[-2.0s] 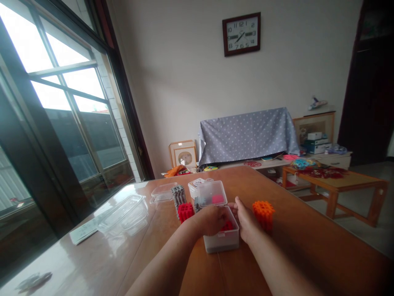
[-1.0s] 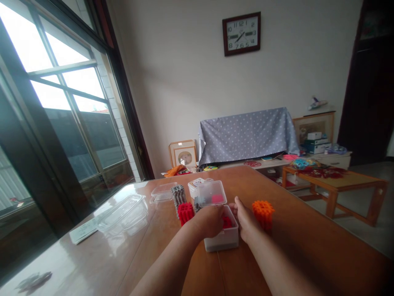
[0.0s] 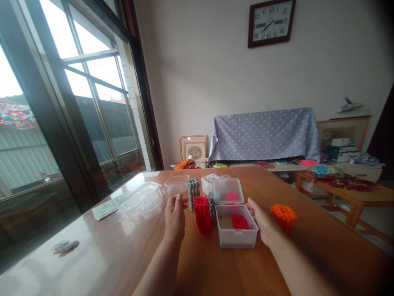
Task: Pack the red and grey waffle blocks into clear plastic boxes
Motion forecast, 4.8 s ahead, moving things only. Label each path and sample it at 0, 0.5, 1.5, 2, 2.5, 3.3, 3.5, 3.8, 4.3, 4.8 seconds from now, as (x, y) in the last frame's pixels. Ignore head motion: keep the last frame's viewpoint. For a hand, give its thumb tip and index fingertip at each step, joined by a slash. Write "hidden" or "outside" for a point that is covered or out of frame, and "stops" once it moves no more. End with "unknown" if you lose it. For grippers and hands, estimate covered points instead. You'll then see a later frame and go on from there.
red waffle block: hidden hidden hidden hidden (200, 204) (203, 197) (216, 204) (221, 216) (220, 219) (217, 220)
stack of orange waffle blocks: (284, 217) (285, 214) (281, 227) stops
left hand: (182, 195)/(184, 199) (183, 194)/(189, 201) (187, 195)/(193, 201) stops
right hand: (248, 199)/(244, 206) (252, 198)/(254, 198) (244, 197)/(242, 197) (245, 196)/(244, 195) (203, 210)/(197, 195) (208, 203)/(201, 193) (222, 210)/(215, 204) (226, 223)/(223, 216) (224, 224)/(222, 219) (215, 210)/(219, 219)

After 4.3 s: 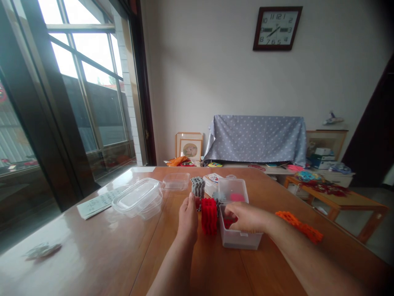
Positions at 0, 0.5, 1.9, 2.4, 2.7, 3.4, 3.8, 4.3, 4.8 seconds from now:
red waffle block: hidden hidden (212, 205) (231, 207) (231, 216) (232, 219) (233, 221) (229, 221) (230, 223)
right hand: (233, 227)/(231, 221) (225, 212)/(229, 221) (213, 213)/(210, 203) (236, 215)/(234, 207) (238, 226)/(236, 215) (235, 229)/(234, 219) (237, 220)/(236, 217) (233, 227)/(237, 222) (225, 206)/(227, 207)

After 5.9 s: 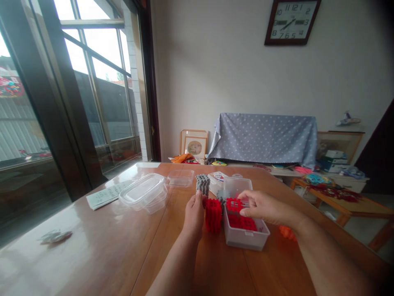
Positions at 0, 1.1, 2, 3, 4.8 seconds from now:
red waffle block: (234, 206) (236, 217) stops
left hand: (201, 190)/(208, 199) (202, 190)/(208, 199) (203, 190)/(208, 199) (208, 193)/(206, 194) (217, 208)/(223, 196)
right hand: (241, 212)/(238, 204) (244, 227)/(240, 217) (250, 221)/(249, 228) (264, 201)/(258, 203) (247, 214)/(248, 217)

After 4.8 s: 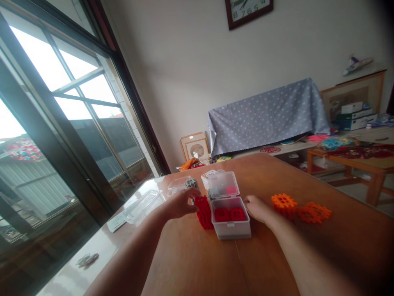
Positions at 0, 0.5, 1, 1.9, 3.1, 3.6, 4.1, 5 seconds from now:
red waffle block: (201, 203) (227, 206) (235, 212) hidden (221, 216) (221, 216) hidden hidden
red waffle block: hidden hidden hidden hidden (201, 206) (219, 200) (236, 209) (237, 213)
left hand: (197, 208)/(202, 196) (225, 214)/(231, 205) (234, 220)/(235, 215) unknown
right hand: (239, 206)/(242, 208) (241, 206)/(243, 210) (242, 205)/(242, 209) (241, 192)/(248, 204) (241, 194)/(249, 205) (240, 194)/(247, 205) stops

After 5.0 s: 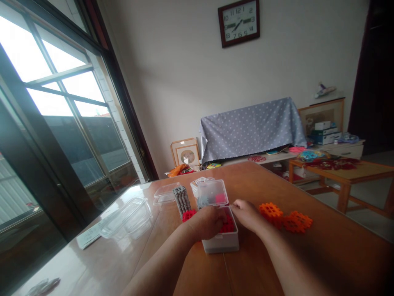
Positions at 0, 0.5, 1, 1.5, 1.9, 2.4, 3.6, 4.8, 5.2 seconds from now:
red waffle block: hidden hidden (190, 216) (206, 211) (217, 219) (218, 223) (211, 225) hidden hidden
left hand: (218, 223)/(225, 228) (189, 210)/(194, 205) (189, 225)/(193, 211) (206, 222)/(211, 207) (216, 231)/(217, 218) (212, 231)/(219, 220) unknown

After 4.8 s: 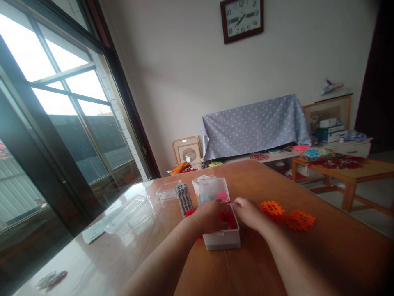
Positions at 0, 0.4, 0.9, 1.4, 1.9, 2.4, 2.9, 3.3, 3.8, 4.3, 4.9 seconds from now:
red waffle block: hidden hidden hidden hidden (193, 213) (212, 214) (218, 219) (219, 219) (222, 220) (212, 222) (212, 222)
left hand: (228, 227)/(228, 217) (218, 220)/(227, 222) (218, 217)/(226, 221) (192, 209)/(195, 203) (193, 219)/(196, 207) (215, 223)/(217, 211) (216, 229)/(219, 217) (218, 228)/(219, 218) (229, 226)/(225, 223) (205, 205)/(205, 207) (190, 224)/(194, 211)

